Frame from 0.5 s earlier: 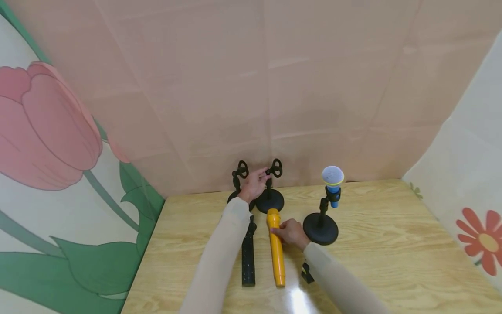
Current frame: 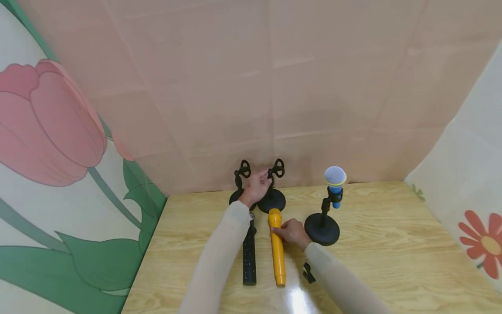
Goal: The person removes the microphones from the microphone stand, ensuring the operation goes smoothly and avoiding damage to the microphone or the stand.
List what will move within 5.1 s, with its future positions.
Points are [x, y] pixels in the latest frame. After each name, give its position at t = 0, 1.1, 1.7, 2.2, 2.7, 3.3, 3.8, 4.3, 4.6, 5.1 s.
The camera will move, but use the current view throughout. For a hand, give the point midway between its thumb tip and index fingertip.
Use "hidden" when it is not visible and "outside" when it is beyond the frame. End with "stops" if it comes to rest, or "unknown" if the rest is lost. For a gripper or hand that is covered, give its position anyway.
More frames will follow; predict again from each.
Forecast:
yellow microphone: [278, 247] [286, 259] stops
blue toy microphone: [336, 188] [336, 188] [336, 188] [336, 188] [336, 188] [336, 188] [329, 191] [325, 191] [324, 188] [325, 177]
black microphone stand: [325, 215] [325, 215] [325, 215] [325, 215] [325, 215] [325, 215] [320, 220] [316, 218] stops
left hand: [279, 174] [284, 192] [303, 197] [323, 200] [329, 200] [333, 203] [332, 205] [327, 204] stops
right hand: [285, 232] [300, 220] [331, 212] [355, 198] [350, 189] [345, 189] [339, 192] [334, 191] [333, 187] [334, 176]

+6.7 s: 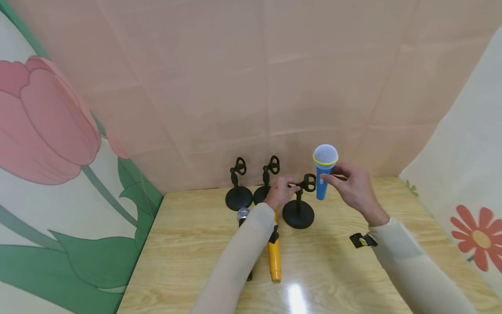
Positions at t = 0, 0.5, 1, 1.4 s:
blue toy microphone: [323, 173] [320, 204] [310, 231] [306, 238]
black microphone stand: [299, 201] [299, 196] [297, 192] [298, 188]
left hand: [310, 186] [309, 180] [307, 176] [309, 173]
right hand: [332, 172] [330, 201] [317, 225] [313, 232]

